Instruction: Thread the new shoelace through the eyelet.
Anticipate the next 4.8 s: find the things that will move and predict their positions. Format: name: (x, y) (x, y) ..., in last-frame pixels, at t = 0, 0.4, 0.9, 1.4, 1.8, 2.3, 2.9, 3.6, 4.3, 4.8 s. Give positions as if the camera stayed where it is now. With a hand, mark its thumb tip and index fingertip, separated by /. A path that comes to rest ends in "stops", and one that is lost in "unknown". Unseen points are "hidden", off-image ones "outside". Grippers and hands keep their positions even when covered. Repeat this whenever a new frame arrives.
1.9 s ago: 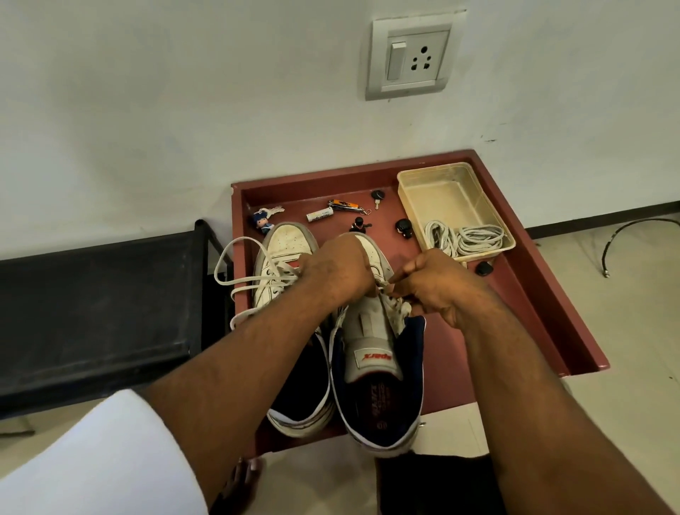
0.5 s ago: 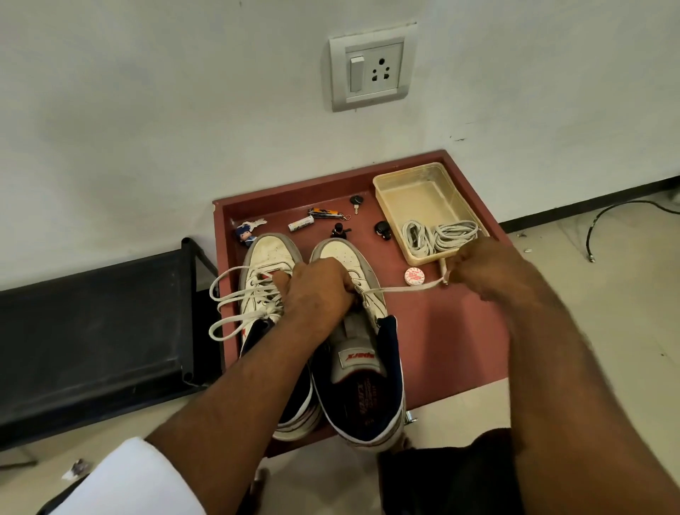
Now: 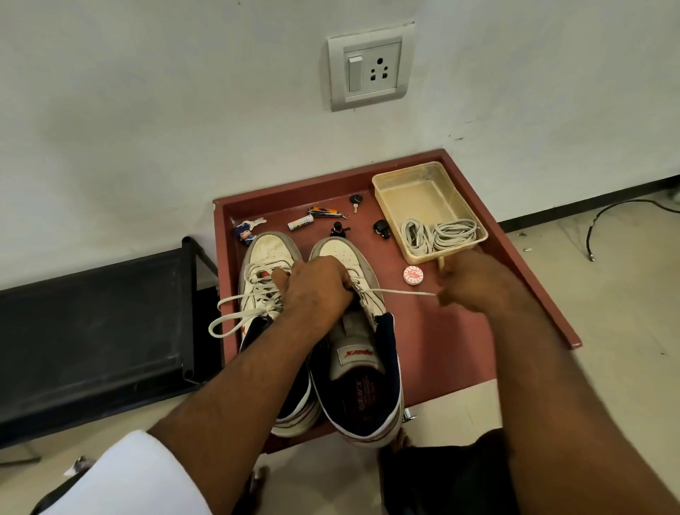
white shoelace: (406, 292) (422, 288) (400, 295) (364, 287) (363, 291) (403, 267) (370, 278) (362, 289) (341, 286) (336, 290)
left hand: (350, 291)/(352, 287) (348, 290)/(351, 288) (347, 286)/(351, 281) (338, 292)/(329, 253) (306, 285)/(306, 287) (367, 297)/(380, 284) (338, 275)/(338, 307) (321, 283)/(314, 305) (331, 288)/(313, 304) (313, 296)/(306, 316)
right hand: (434, 302)/(437, 284) (452, 281)/(454, 276) (426, 285)/(422, 275) (393, 274)/(391, 266) (412, 299)/(405, 299) (396, 247)/(375, 231) (447, 265)/(434, 250) (392, 281)/(383, 258) (348, 282)/(349, 282) (341, 289)/(344, 289)

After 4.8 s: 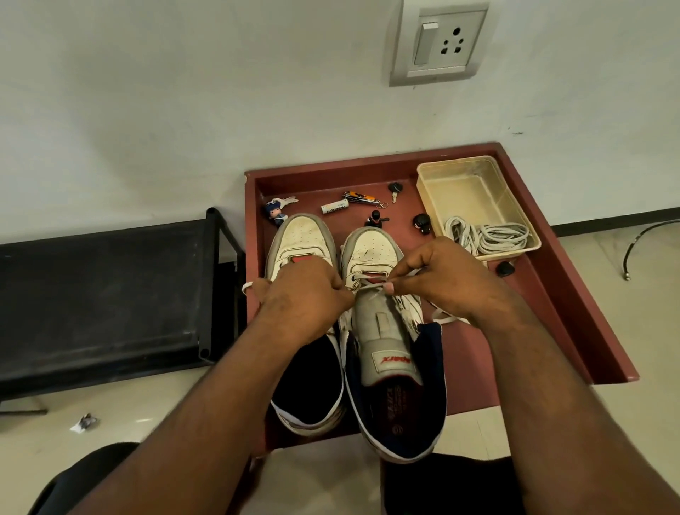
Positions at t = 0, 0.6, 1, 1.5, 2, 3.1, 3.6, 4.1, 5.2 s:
white shoelace: (374, 286) (361, 286) (358, 292) (358, 289) (355, 292) (278, 265) (339, 287) (329, 289) (348, 286)
left hand: (348, 289)/(338, 311) (342, 297)/(354, 297) (336, 301)/(345, 275) (337, 303)/(345, 276) (340, 306)/(345, 279) (184, 220)/(189, 205) (337, 295)/(334, 287) (314, 286)/(328, 280) (341, 290)/(345, 273)
right hand: (380, 286)/(383, 286) (368, 287)/(370, 288) (367, 287)/(357, 282) (369, 290)/(369, 290) (363, 297)/(364, 295) (353, 302)/(344, 287) (354, 301)/(342, 287) (353, 301)/(343, 288) (359, 299)/(343, 285)

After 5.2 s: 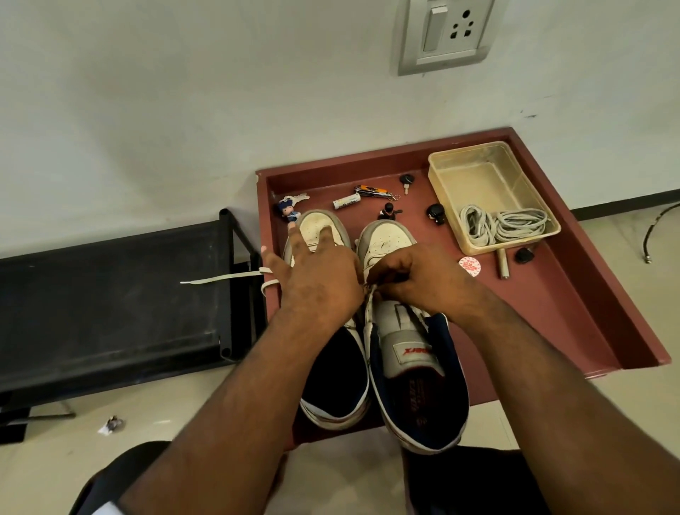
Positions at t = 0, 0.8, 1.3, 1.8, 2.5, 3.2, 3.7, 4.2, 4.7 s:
white shoelace: (367, 280) (353, 283) (365, 284) (326, 281) (325, 196) (367, 252) (399, 279) (410, 282) (416, 281)
left hand: (360, 284)/(363, 267) (292, 277)/(286, 267) (344, 288)/(353, 279) (355, 228)/(335, 241) (267, 156)/(262, 151) (309, 244)/(294, 256) (387, 272)/(391, 273) (403, 271)/(402, 273) (403, 290)/(410, 271)
right hand: (378, 293)/(362, 279) (399, 295)/(406, 275) (401, 295)/(401, 284) (360, 280)/(353, 278) (388, 218)/(385, 250) (431, 264)/(430, 270) (406, 287)/(428, 289) (428, 295)/(423, 293) (438, 296)/(432, 291)

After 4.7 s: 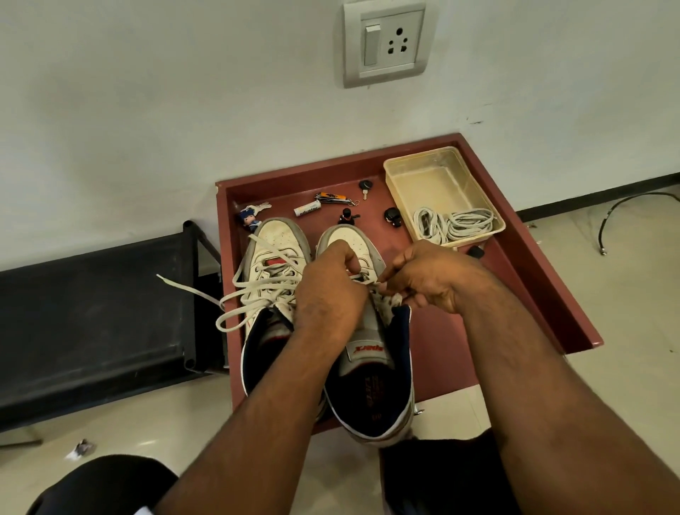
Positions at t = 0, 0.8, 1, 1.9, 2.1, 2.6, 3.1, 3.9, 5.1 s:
white shoelace: (367, 281) (374, 287) (376, 291) (430, 308) (435, 342) (378, 293) (351, 283) (364, 287) (369, 278)
left hand: (355, 290)/(359, 272) (357, 292)/(363, 282) (361, 288)/(366, 283) (350, 285)/(370, 265) (352, 280)/(370, 264) (351, 284)/(369, 271) (310, 286)/(310, 277) (325, 277)/(321, 261) (367, 284)/(375, 289)
right hand: (388, 294)/(382, 290) (382, 290)/(379, 291) (385, 293)/(379, 292) (439, 299)/(429, 274) (392, 295)/(388, 302) (392, 292)/(383, 298) (378, 294)/(370, 292) (395, 276)/(393, 284) (381, 241)/(381, 236)

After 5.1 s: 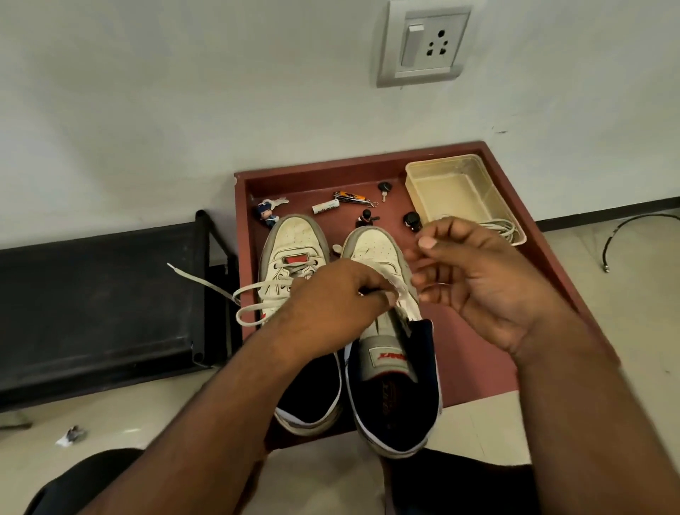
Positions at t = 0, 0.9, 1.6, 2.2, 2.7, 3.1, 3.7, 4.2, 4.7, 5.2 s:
white shoelace: (399, 285) (411, 249) (400, 281) (381, 267) (368, 290) (361, 289) (353, 296) (305, 289) (273, 277) (359, 289)
left hand: (396, 291)/(402, 296) (423, 304)/(423, 315) (374, 285)/(369, 289) (374, 256)/(353, 261) (347, 296)/(352, 308) (344, 295)/(348, 307) (339, 291)/(339, 300) (253, 257)/(245, 244) (201, 242)/(189, 247) (335, 298)/(338, 282)
right hand: (416, 249)/(417, 243) (444, 207)/(465, 199) (412, 311)/(403, 277) (388, 261)/(389, 258) (364, 306)/(368, 311) (357, 303)/(359, 306) (347, 313)/(364, 328) (348, 317)/(348, 313) (361, 317)/(363, 313) (367, 313)/(367, 280)

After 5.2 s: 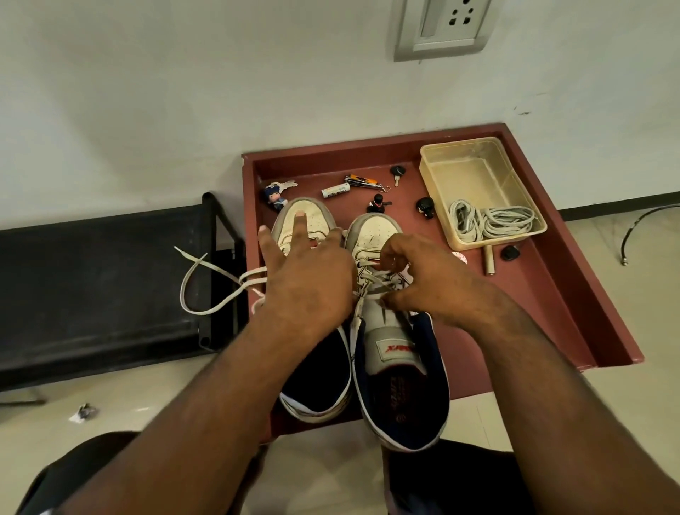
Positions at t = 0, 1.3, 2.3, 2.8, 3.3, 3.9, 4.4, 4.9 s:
white shoelace: (370, 276) (333, 231) (383, 263) (390, 288) (403, 281) (409, 285) (407, 286) (415, 294)
left hand: (345, 285)/(348, 269) (389, 201)/(397, 185) (401, 286)/(410, 231) (378, 267)/(382, 269) (398, 270)/(410, 244) (402, 273)/(414, 242) (393, 276)/(412, 255) (400, 281)/(410, 260)
right hand: (377, 302)/(378, 267) (317, 284)/(300, 246) (394, 271)/(402, 276) (390, 301)/(407, 303) (412, 297)/(413, 300) (418, 298)/(415, 299) (417, 298)/(416, 298) (421, 306)/(415, 299)

